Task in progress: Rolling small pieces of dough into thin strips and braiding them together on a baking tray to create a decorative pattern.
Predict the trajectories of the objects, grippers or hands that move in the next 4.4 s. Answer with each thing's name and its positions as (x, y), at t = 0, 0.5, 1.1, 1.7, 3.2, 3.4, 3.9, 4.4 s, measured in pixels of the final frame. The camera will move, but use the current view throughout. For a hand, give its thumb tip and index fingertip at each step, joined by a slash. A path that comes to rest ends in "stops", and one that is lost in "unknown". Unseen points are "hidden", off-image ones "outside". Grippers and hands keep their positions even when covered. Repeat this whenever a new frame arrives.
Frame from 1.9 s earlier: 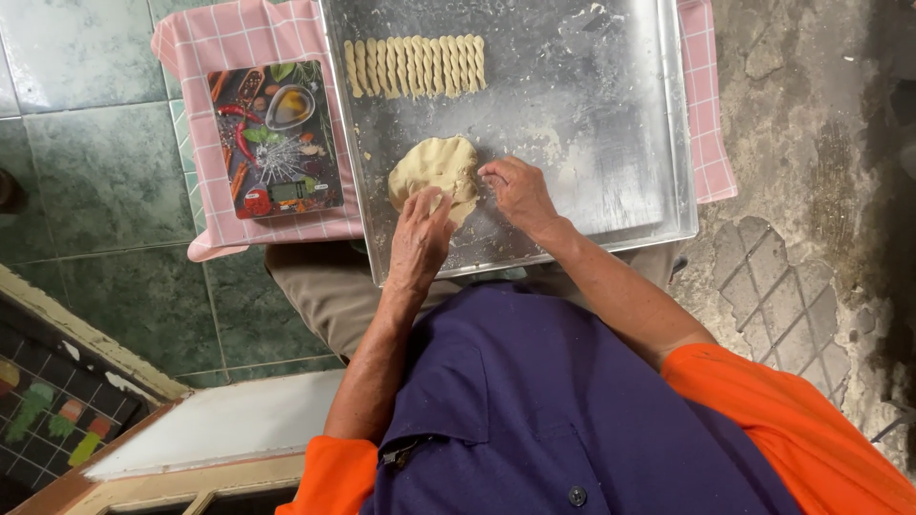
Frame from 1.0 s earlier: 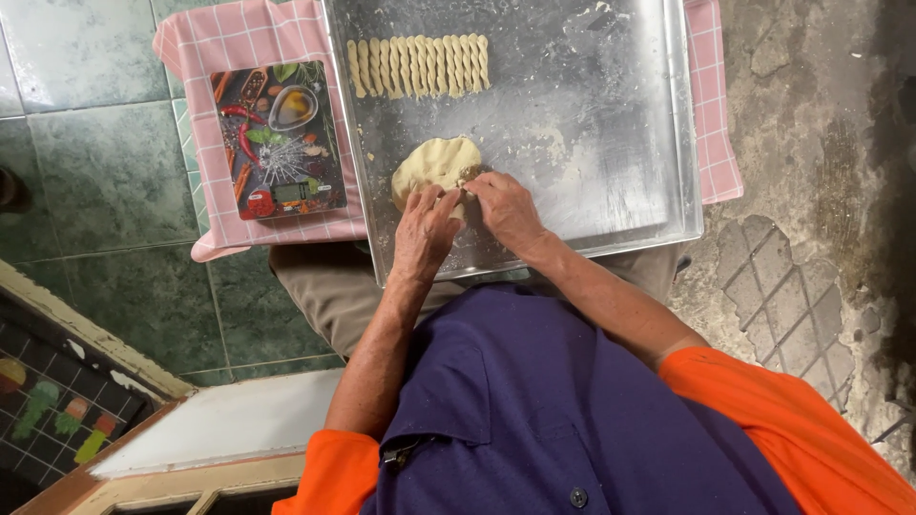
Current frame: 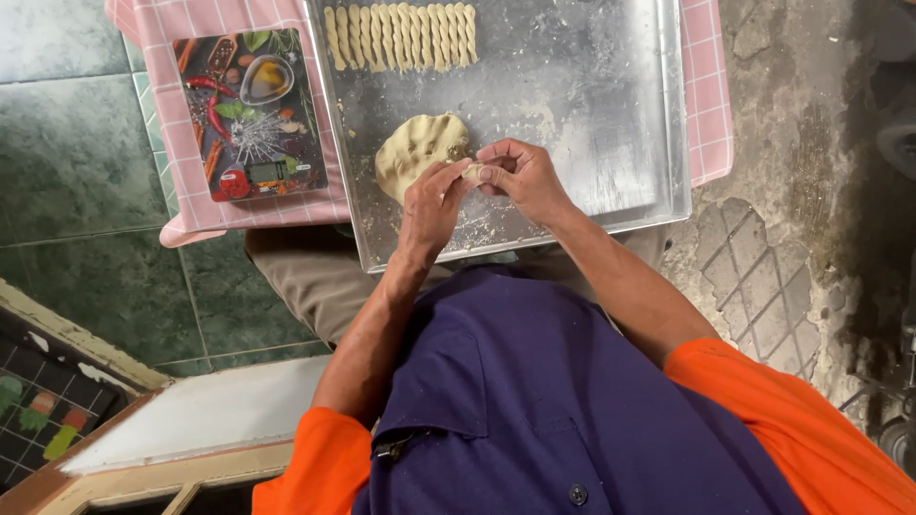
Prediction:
small dough piece: (474, 173) (463, 171) (295, 118) (267, 113) (271, 108) (303, 124) (488, 176) (498, 173)
tiny dough scrap: hidden hidden (501, 157) (510, 145) (510, 142) (515, 146) (525, 146) (538, 146)
left hand: (474, 181)/(473, 160) (469, 178)/(461, 156) (304, 122)/(313, 120) (165, 136)/(169, 132) (282, 121)/(270, 106) (288, 112)/(297, 114) (485, 190)/(478, 164) (492, 181)/(488, 159)
right hand: (479, 170)/(480, 155) (466, 179)/(469, 165) (496, 149)/(504, 156) (525, 126)/(537, 112) (524, 115)/(518, 134) (521, 128)/(520, 127) (485, 173)/(485, 166) (494, 184)/(493, 171)

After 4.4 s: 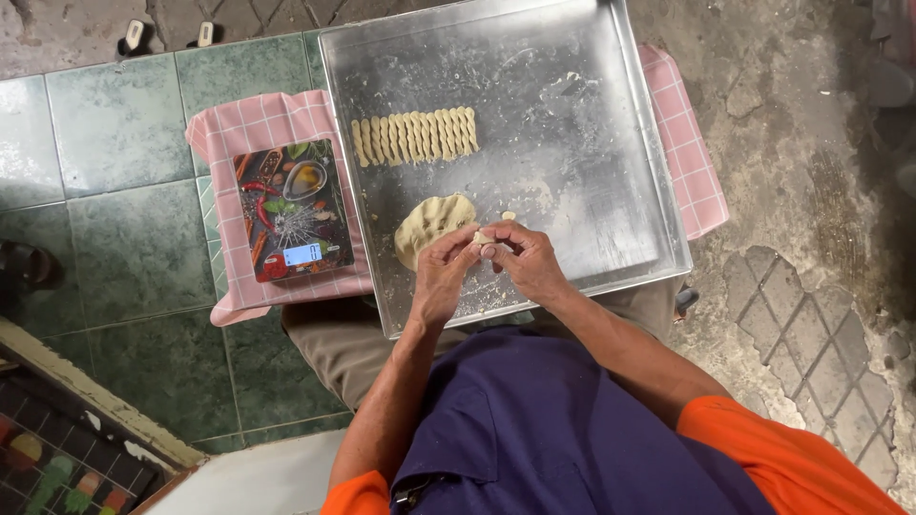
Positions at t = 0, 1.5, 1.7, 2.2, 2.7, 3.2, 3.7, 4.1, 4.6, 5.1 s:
small dough piece: (482, 239) (498, 244) (496, 237) (496, 242) (498, 234) (495, 237) (499, 245) (503, 241) (497, 243) (498, 231)
left hand: (480, 247)/(476, 229) (500, 250)/(500, 239) (489, 241)/(492, 238) (490, 237)/(498, 240) (497, 240)/(500, 242) (495, 241)/(499, 238) (485, 235)/(499, 247) (491, 237)/(504, 258) (486, 236)/(496, 248) (493, 238)/(491, 239)
right hand: (483, 249)/(482, 239) (499, 242)/(501, 235) (502, 230)/(503, 229) (499, 240)/(501, 213) (498, 244)/(498, 226) (498, 232)/(496, 228) (486, 258)/(502, 220) (501, 241)/(516, 224) (496, 250)/(501, 234) (499, 228)/(504, 222)

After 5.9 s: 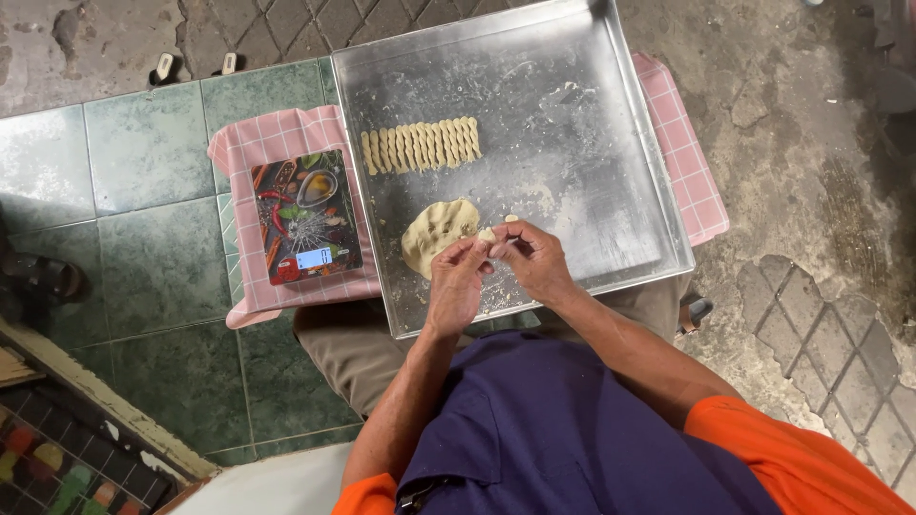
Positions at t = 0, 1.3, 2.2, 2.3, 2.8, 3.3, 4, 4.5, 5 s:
small dough piece: (487, 236) (493, 237) (496, 243) (501, 248) (499, 244) (494, 246) (494, 232) stops
left hand: (482, 243)/(486, 243) (493, 239)/(494, 238) (488, 246)/(492, 242) (490, 246)/(496, 250) (503, 247)/(509, 234) (489, 237)/(496, 236) (490, 236)/(493, 231) (487, 240)/(487, 231) (486, 242)/(492, 244)
right hand: (491, 246)/(495, 238) (501, 241)/(497, 236) (497, 254)/(504, 238) (497, 261)/(504, 232) (508, 241)/(515, 235) (488, 261)/(496, 220) (497, 238)/(499, 229) (496, 230)/(503, 226) (496, 243)/(496, 223)

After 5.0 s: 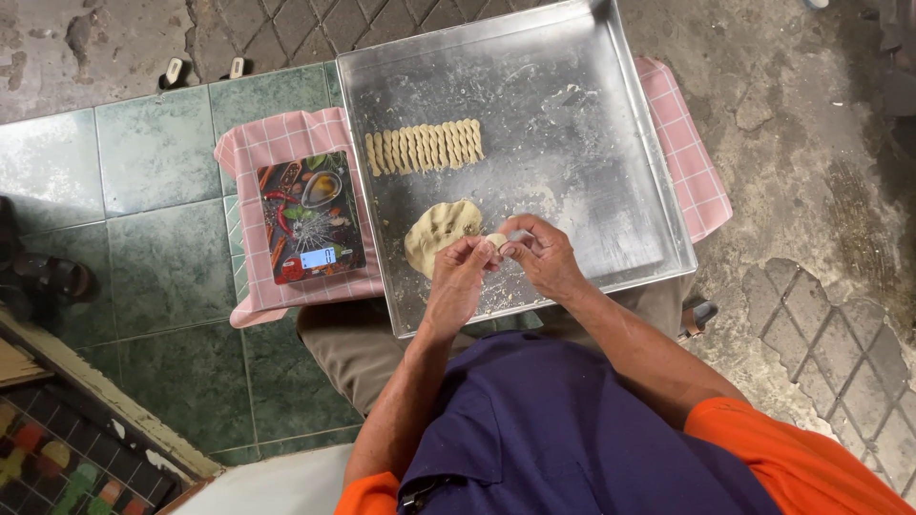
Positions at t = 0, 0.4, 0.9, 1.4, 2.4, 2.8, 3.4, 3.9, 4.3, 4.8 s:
left hand: (489, 244)/(495, 246) (503, 249)/(506, 230) (492, 248)/(490, 246) (487, 243)/(496, 254) (489, 245)/(490, 238) (491, 245)/(492, 236) (493, 241)/(495, 241) (486, 243)/(488, 235) (494, 247)/(507, 248) (494, 242)/(495, 235)
right hand: (500, 244)/(499, 224) (506, 240)/(515, 233) (500, 255)/(503, 244) (501, 244)/(499, 235) (496, 240)/(499, 234) (496, 249)/(495, 235) (496, 258)/(499, 242) (499, 246)/(502, 227) (502, 248)/(506, 238) (496, 245)/(496, 234)

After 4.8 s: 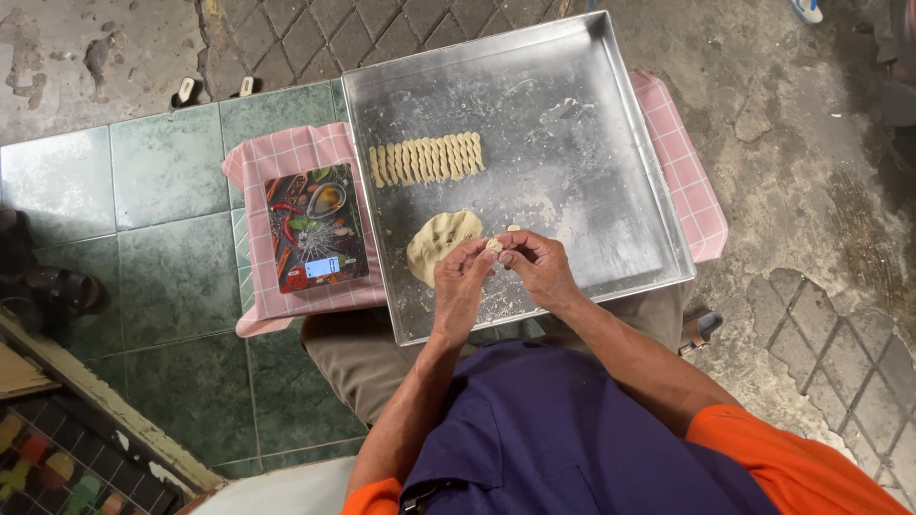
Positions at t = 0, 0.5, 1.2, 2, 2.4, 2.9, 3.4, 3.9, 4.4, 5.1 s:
small dough piece: (494, 246) (507, 259) (499, 262) (494, 254) (489, 246) (493, 248) (496, 252) (500, 248) (494, 259) (530, 238)
left hand: (494, 250)/(495, 244) (505, 262)/(503, 244) (496, 258)/(493, 259) (483, 249)/(491, 248) (487, 249)/(491, 249) (488, 250)/(493, 249) (492, 250)/(496, 255) (493, 254)/(502, 263) (484, 249)/(497, 258) (480, 256)/(474, 235)
right hand: (496, 254)/(496, 243) (506, 255)/(504, 255) (500, 261)/(503, 240) (501, 247)/(502, 239) (493, 259)/(494, 251) (504, 247)/(500, 245) (499, 260)/(502, 248) (503, 244)/(503, 241) (496, 258)/(489, 250) (521, 240)/(530, 233)

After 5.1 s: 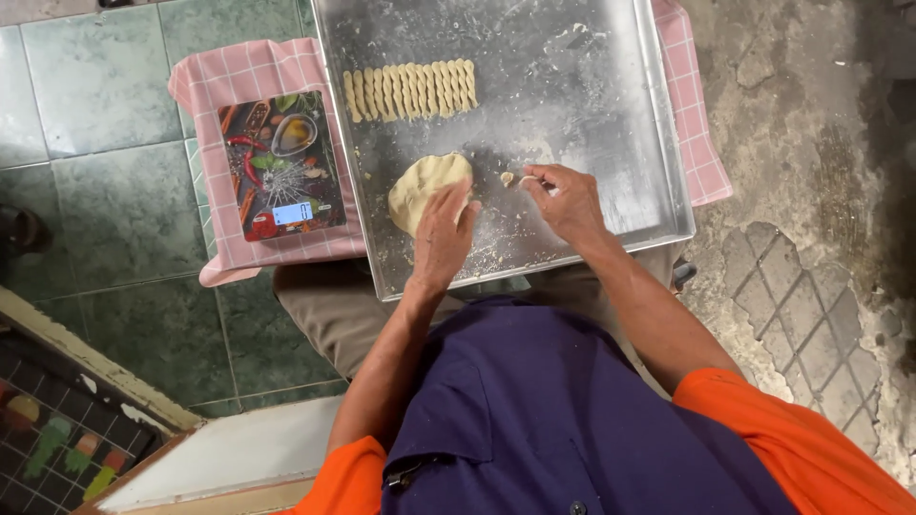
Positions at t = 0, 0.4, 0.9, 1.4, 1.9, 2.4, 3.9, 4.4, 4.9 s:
small dough piece: (530, 180) hidden hidden hidden (539, 138) hidden (529, 133) stops
left hand: (475, 199)/(467, 174) (477, 203)/(465, 166) (496, 186)/(502, 169) (448, 206)/(441, 189) (459, 218)/(446, 189) (456, 222)/(445, 199) (463, 192)/(453, 174) stops
right hand: (520, 182)/(530, 175) (521, 164)/(531, 138) (503, 95)/(514, 54) (497, 208)/(517, 165) (509, 84)/(515, 47) (485, 226)/(489, 175) (489, 77)/(496, 35) (488, 217)/(496, 170) (489, 91)/(496, 46)

